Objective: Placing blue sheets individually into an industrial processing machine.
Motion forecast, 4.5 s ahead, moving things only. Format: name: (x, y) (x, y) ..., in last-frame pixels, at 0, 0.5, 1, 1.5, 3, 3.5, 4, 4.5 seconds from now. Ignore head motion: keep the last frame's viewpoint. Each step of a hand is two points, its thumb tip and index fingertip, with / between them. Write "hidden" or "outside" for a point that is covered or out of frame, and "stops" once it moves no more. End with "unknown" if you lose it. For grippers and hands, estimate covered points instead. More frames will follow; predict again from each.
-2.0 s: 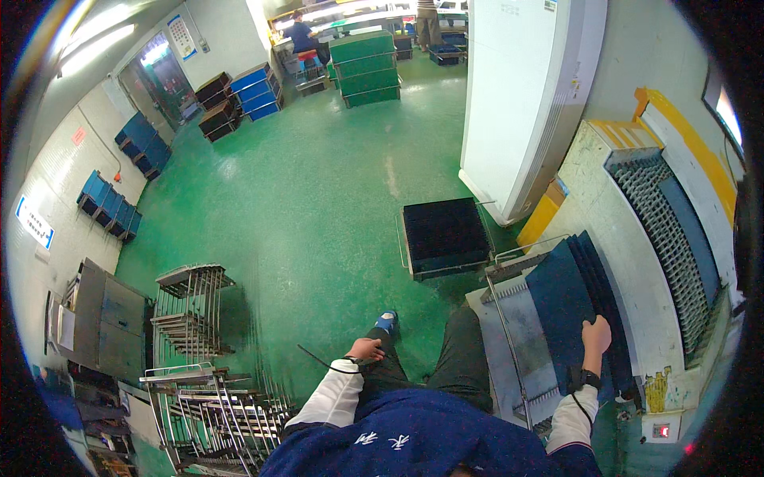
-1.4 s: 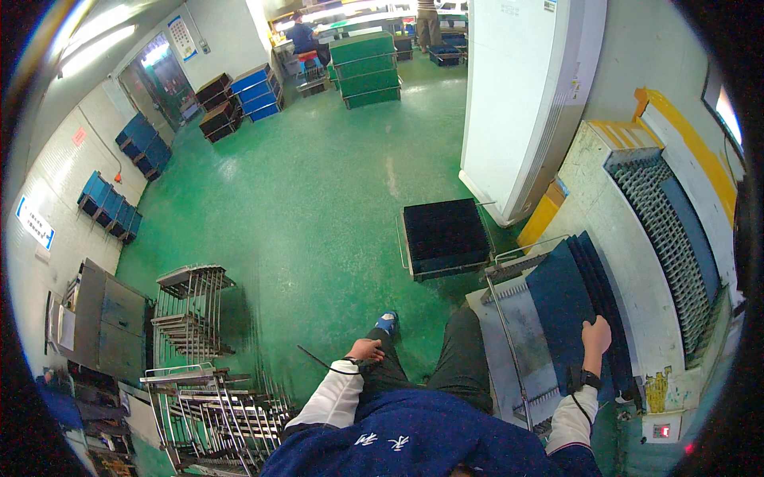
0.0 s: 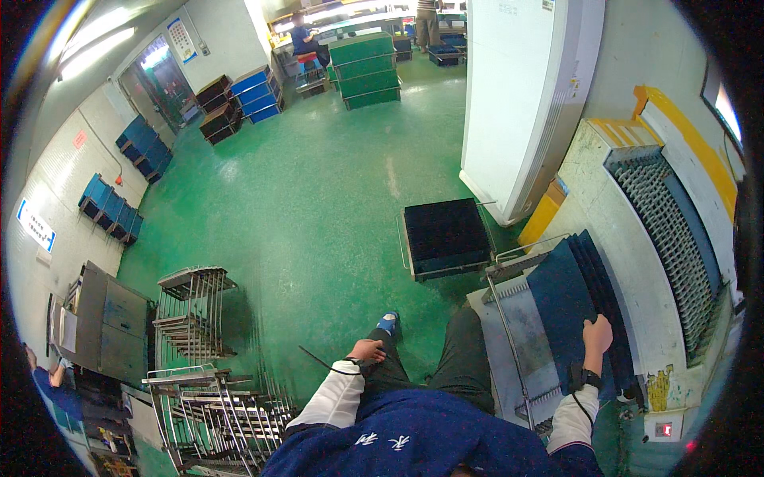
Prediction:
blue sheet: (569, 311) (570, 311) (569, 313) (633, 293) (689, 235) (683, 227) stops
blue sheet: (593, 291) (593, 291) (593, 291) (593, 291) (593, 291) (593, 291) (593, 291) (569, 307)
right hand: (589, 323)/(598, 322) (590, 323)/(599, 323) (590, 324)/(600, 319) (657, 313)/(667, 309) (668, 260)/(674, 258) (667, 253)/(675, 249) (608, 303)/(613, 296) (589, 314)/(595, 311)

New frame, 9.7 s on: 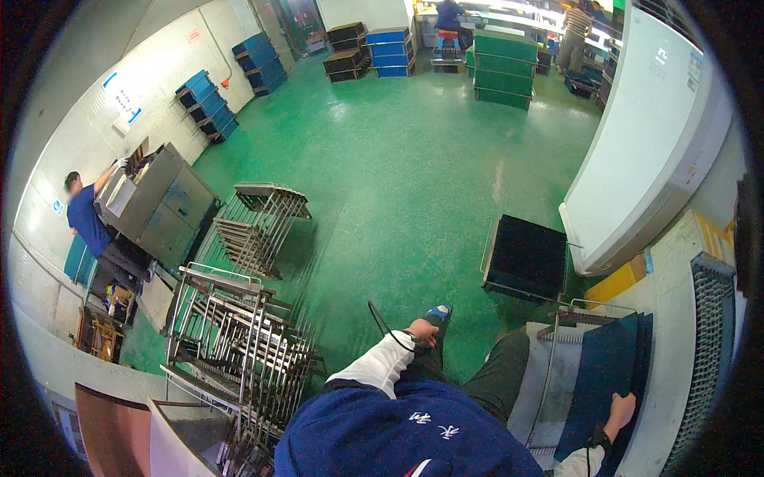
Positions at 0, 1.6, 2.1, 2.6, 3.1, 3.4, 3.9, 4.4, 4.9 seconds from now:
blue sheet: (603, 383) (690, 397) (704, 381) (708, 382) hidden hidden hidden hidden hidden
left hand: (439, 330)/(435, 334) (431, 328)/(430, 333) (426, 327)/(425, 331) (429, 326)/(425, 334) (429, 328)/(424, 333) (423, 334)/(420, 334) (434, 330)/(431, 335) stops

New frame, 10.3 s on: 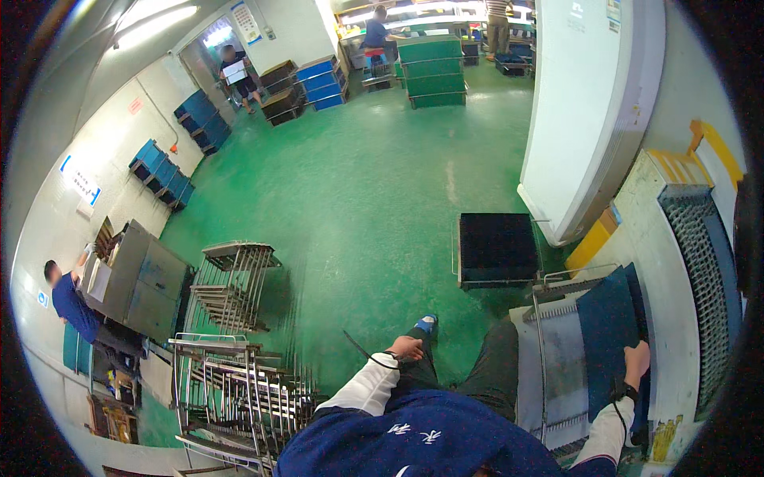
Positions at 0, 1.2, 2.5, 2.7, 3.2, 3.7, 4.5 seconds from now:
blue sheet: (610, 340) (610, 341) (616, 345) (637, 329) (719, 296) (718, 292) (717, 282)
left hand: (420, 341)/(420, 346) (423, 341)/(422, 345) (422, 338)/(425, 345) (417, 341)/(418, 345) (417, 341)/(416, 346) (416, 339)/(414, 346) (448, 299)/(446, 301)
right hand: (631, 351)/(643, 343) (630, 351)/(642, 343) (636, 353)/(646, 345) (662, 338)/(673, 329) unknown

